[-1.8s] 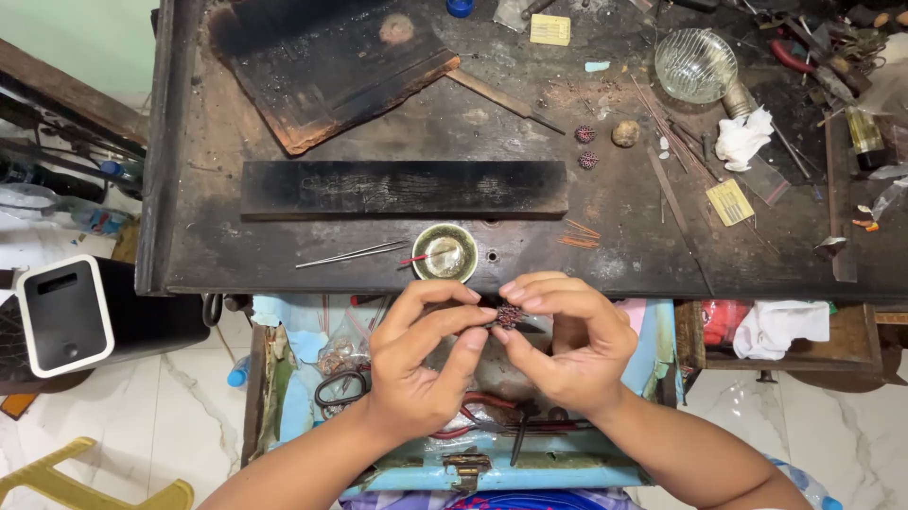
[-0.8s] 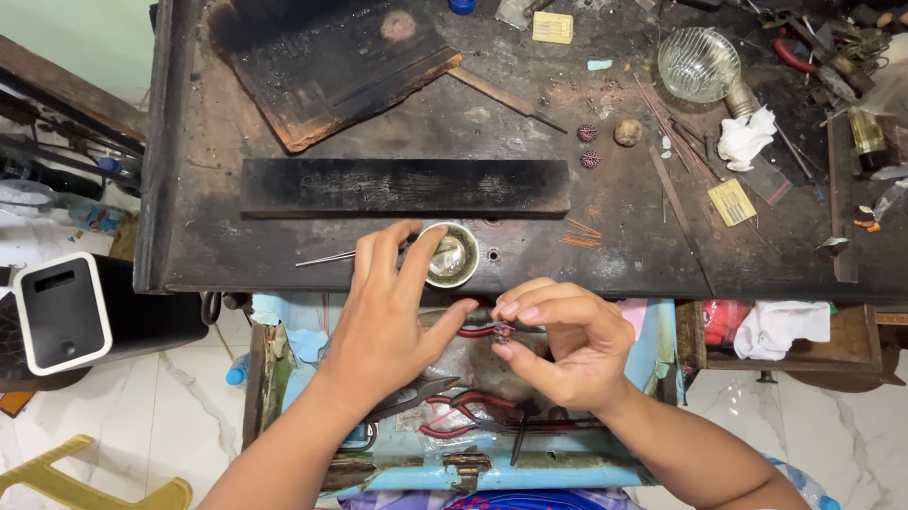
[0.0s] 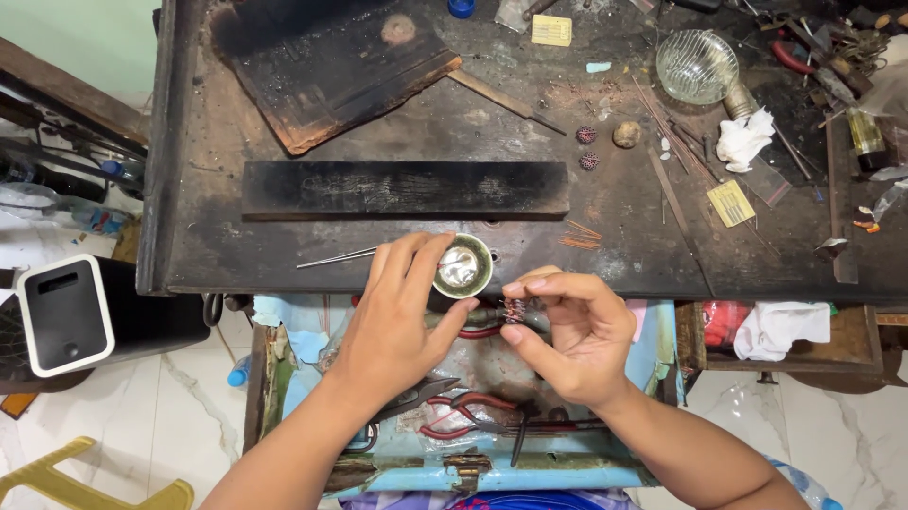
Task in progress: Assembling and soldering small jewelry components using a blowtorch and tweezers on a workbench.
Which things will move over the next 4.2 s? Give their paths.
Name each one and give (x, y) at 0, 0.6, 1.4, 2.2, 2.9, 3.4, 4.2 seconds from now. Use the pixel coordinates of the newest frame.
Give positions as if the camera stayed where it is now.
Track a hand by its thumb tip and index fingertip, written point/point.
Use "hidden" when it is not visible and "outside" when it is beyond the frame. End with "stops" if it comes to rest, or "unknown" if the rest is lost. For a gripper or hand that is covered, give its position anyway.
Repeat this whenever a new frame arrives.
beaded copper jewelry piece: (514, 310) (512, 315) (540, 252) (507, 264) (548, 240) stops
thin red-handled stick: (451, 264) (434, 268) (433, 264) (423, 255) (428, 234) (431, 219) (427, 217)
left hand: (468, 303)/(452, 236) (422, 292)/(419, 274) (413, 275)/(420, 272) (409, 264)/(418, 251) (410, 280)/(432, 275) (488, 292)/(445, 238) (477, 297)/(439, 238)
right hand: (501, 330)/(530, 291) (508, 328)/(519, 299) (532, 267)/(543, 234) (512, 277)/(514, 244) (547, 252)/(552, 223) stops

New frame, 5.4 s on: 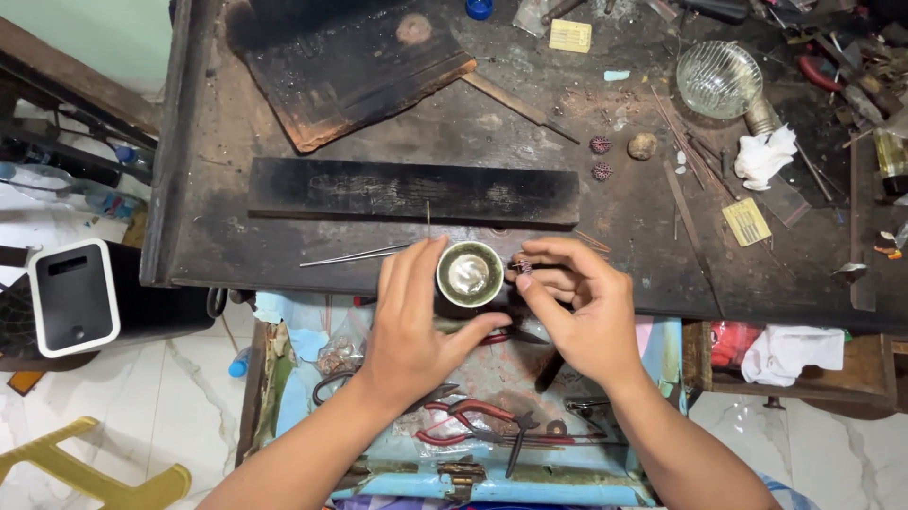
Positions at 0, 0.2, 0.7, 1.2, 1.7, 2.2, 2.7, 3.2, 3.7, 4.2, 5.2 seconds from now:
small green ceramic cup: (470, 273) (451, 277) stops
beaded copper jewelry piece: (521, 265) (516, 265) (505, 274) (501, 273) (492, 277) (492, 279) (494, 281) (494, 281) (495, 281) (489, 285) (484, 293)
thin red-handled stick: (428, 220) (427, 233) (423, 264) (428, 265) (431, 263) (430, 263) (431, 264) (436, 264) (439, 267) (434, 271) (448, 285)
left hand: (505, 311)/(443, 241) (415, 285)/(433, 274) (404, 265)/(412, 263) (412, 266)/(416, 263) (418, 264)/(415, 266) (416, 264)/(413, 267) (413, 262)/(409, 268) (418, 263)/(416, 270) (422, 263)/(418, 269) (416, 267)/(417, 275) (423, 280)/(428, 282)
right hand: (525, 278)/(527, 245) (521, 278)/(524, 246) (509, 288)/(510, 255) (501, 286)/(503, 256) (489, 286)/(487, 265) (493, 290)/(494, 269) (496, 294)/(498, 270) (496, 295)/(499, 269) (495, 295)/(497, 271) (487, 295)/(492, 270) (484, 302)/(482, 281)

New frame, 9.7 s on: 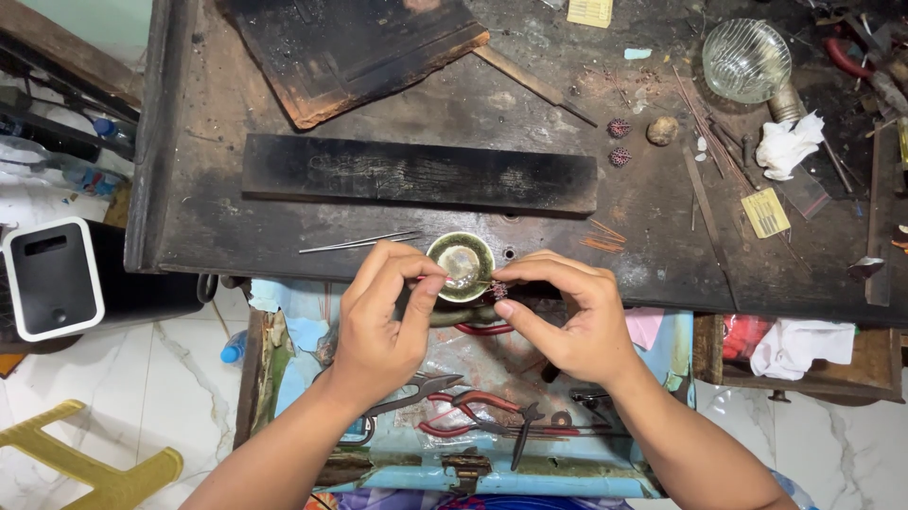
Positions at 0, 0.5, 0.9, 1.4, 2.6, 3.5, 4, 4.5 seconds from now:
beaded copper jewelry piece: (499, 290) (500, 289) (500, 289) (500, 288) (507, 285) (515, 266) stops
thin red-handled stick: (461, 280) (460, 280) (460, 279) (452, 274) (441, 259) (442, 257) (446, 259) (448, 262)
left hand: (435, 274)/(440, 273) (437, 275)/(443, 274) (434, 272)/(442, 272) (424, 268)/(432, 269) (416, 257)/(420, 262) (424, 257)/(421, 261) stops
right hand: (497, 298)/(499, 280) (497, 298)/(499, 278) (497, 298)/(499, 278) (499, 296)/(500, 273) (499, 299)/(512, 268) (514, 286)/(522, 256) (521, 283)/(524, 269) (519, 286)/(527, 273)

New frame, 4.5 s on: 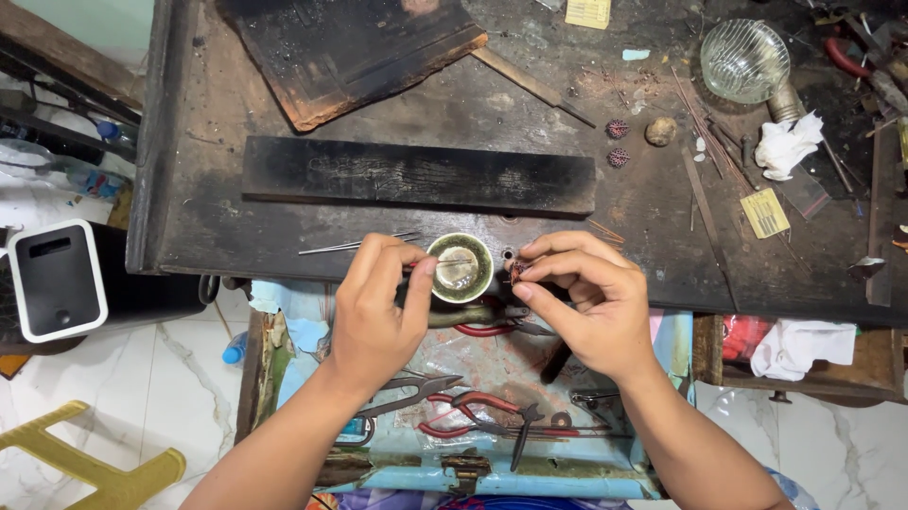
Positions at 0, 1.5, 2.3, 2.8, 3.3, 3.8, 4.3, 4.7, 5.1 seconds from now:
beaded copper jewelry piece: (518, 269) (500, 291) stops
thin red-handled stick: (448, 262) (457, 280) (462, 281) (464, 281) (463, 281) (463, 281) (460, 280) (438, 259) (436, 255)
left hand: (429, 260)/(426, 264) (435, 276)/(439, 278) (439, 277)/(442, 275) (438, 278)/(441, 276) (439, 278)/(442, 277) (439, 277)/(444, 276) (436, 273)/(441, 275) (417, 258)/(416, 263) (414, 253)/(412, 260)
right hand: (519, 286)/(527, 273) (495, 303)/(498, 278) (499, 303)/(500, 280) (500, 303)/(499, 280) (500, 303)/(501, 281) (498, 304)/(498, 283) (496, 303)/(498, 280) (500, 296)/(502, 271) (499, 300)/(501, 273)

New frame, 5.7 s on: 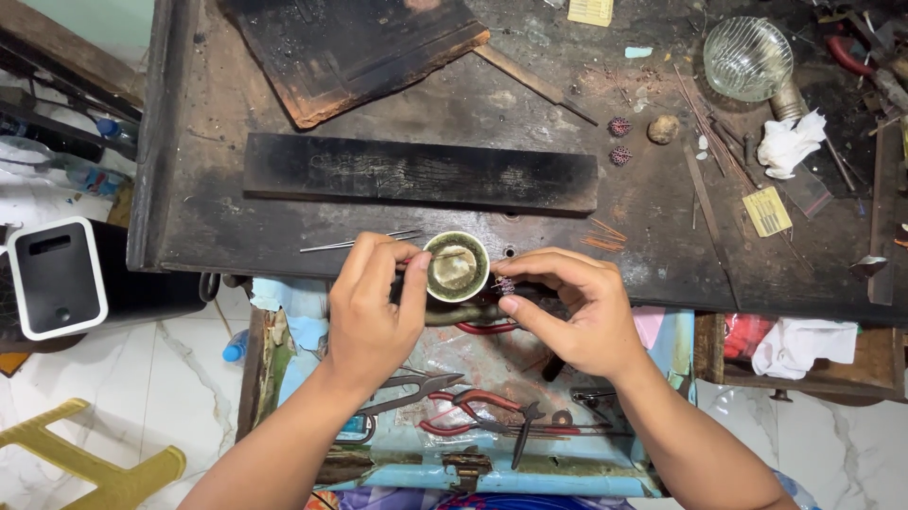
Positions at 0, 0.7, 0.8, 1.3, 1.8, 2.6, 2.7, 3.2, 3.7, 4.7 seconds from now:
thin red-handled stick: (441, 256) (452, 275) (457, 278) (470, 282) (469, 282) (470, 282) (469, 282) (461, 279) (461, 278) (446, 264)
left hand: (421, 254)/(419, 261) (431, 267)/(435, 271) (436, 272)/(441, 274) (443, 279)/(447, 281) (445, 279)/(448, 280) (444, 280)/(449, 281) (445, 280)/(449, 282) (438, 275)/(442, 277) (437, 274)/(442, 274) (425, 262)/(427, 268)

